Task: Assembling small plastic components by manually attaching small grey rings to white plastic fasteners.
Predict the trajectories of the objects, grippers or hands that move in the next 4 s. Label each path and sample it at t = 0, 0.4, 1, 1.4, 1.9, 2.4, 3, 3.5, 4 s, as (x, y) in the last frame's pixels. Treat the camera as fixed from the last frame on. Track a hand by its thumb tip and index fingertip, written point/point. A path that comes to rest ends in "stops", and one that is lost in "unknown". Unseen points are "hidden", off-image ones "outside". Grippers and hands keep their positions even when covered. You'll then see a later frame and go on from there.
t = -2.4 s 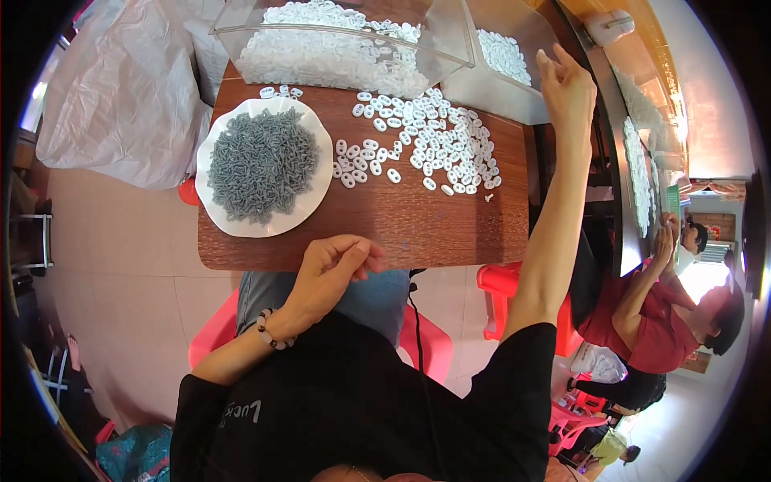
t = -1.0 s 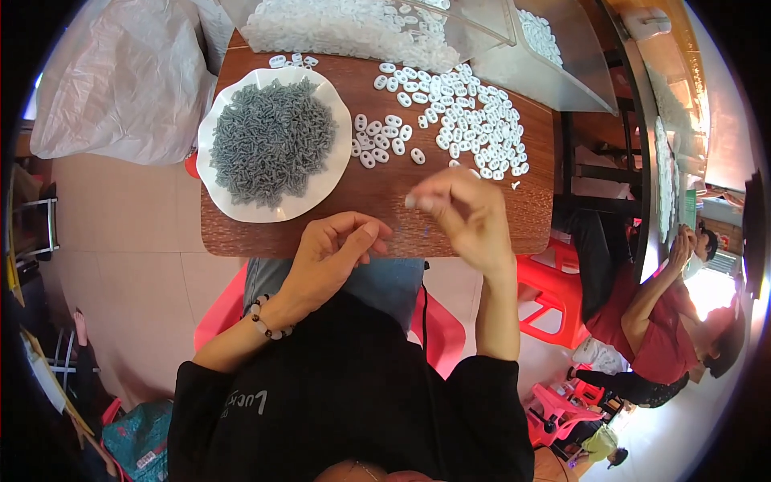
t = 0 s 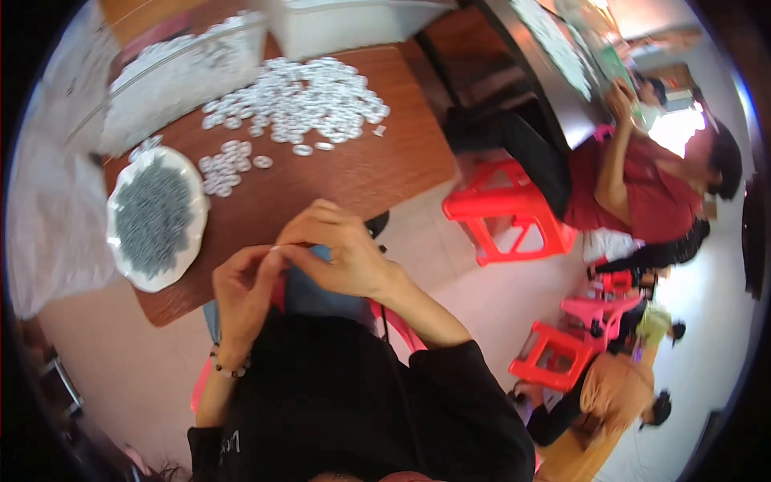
small grey ring piece: hidden hidden hidden hidden hidden hidden (256, 246) (264, 248) (272, 249)
left hand: (276, 254)/(286, 257) (259, 245)/(269, 253) (274, 251)/(292, 259) (161, 231)/(151, 220) (149, 223)/(149, 215) (188, 238)/(184, 200) (226, 246)/(236, 233) (259, 249)/(267, 249) (262, 250)/(269, 251)
right hand: (293, 248)/(288, 243) (288, 250)/(286, 249) (294, 248)/(287, 240) (303, 220)/(299, 220) (297, 222)/(292, 216) (261, 229)/(249, 221) (265, 249)/(263, 242) (278, 248)/(274, 242) (291, 243)/(285, 230)

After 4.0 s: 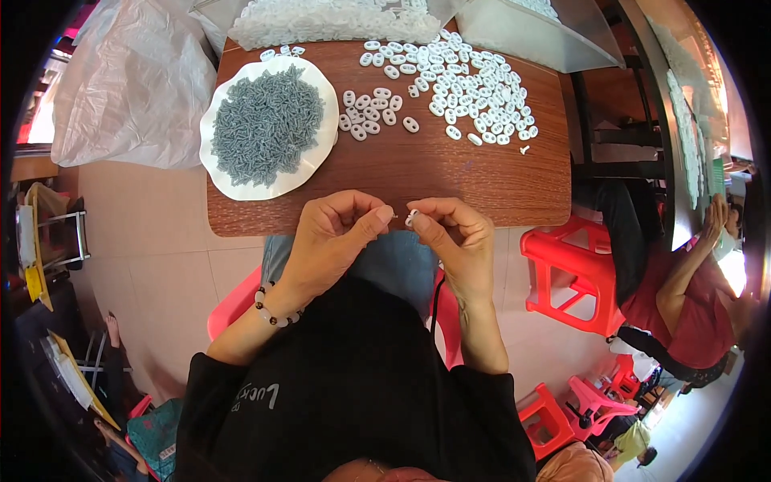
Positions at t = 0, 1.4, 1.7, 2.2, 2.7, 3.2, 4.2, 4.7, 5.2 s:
white oval plastic shell: (453, 133) (453, 133) (453, 133) (453, 133) (453, 133) (453, 133) (423, 161) (405, 178) (405, 210)
small white plastic fastener: (411, 218) (403, 221) (400, 220) (401, 221) (401, 220) (410, 211) (451, 188) (456, 185) (462, 194)
small grey ring piece: (395, 217) (396, 222) (396, 221) (397, 222) (396, 220) (401, 210) (443, 186) (448, 182) (456, 189)
left hand: (386, 213)/(389, 216) (388, 219)/(390, 222) (388, 219)/(390, 222) (389, 218)/(391, 222) (388, 217)/(391, 219) (367, 202)/(383, 199) (446, 143)/(440, 137) (402, 176)/(402, 174) (393, 200)/(405, 204)
right hand: (417, 220)/(414, 204) (411, 224)/(412, 215) (408, 224)/(409, 215) (408, 224)/(409, 215) (410, 223)/(408, 215) (417, 215)/(418, 207) (455, 195)/(457, 186) (460, 192)/(460, 184) (467, 197)/(466, 189)

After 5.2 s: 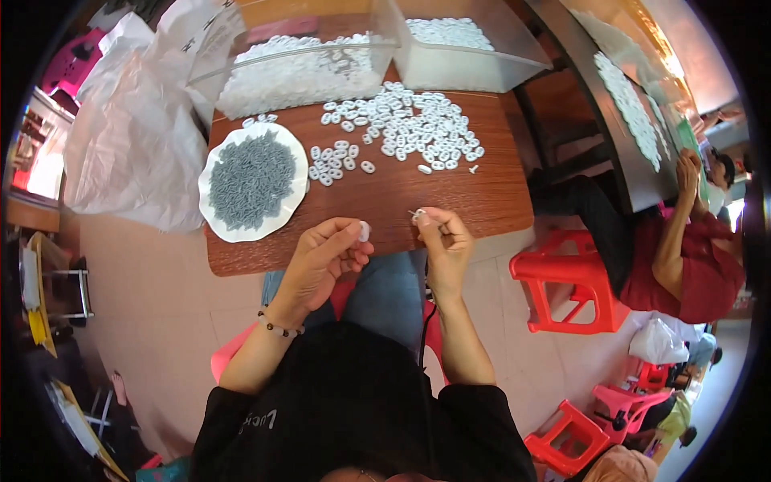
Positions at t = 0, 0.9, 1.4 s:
small white plastic fastener: (418, 216) (402, 226) (385, 235)
small grey ring piece: (412, 212) (391, 224) (377, 232)
left hand: (353, 225)/(366, 229) (350, 224)/(361, 214) (357, 228)/(371, 225)
right hand: (422, 217)/(421, 211) (409, 222)/(406, 222) (391, 232)/(391, 234)

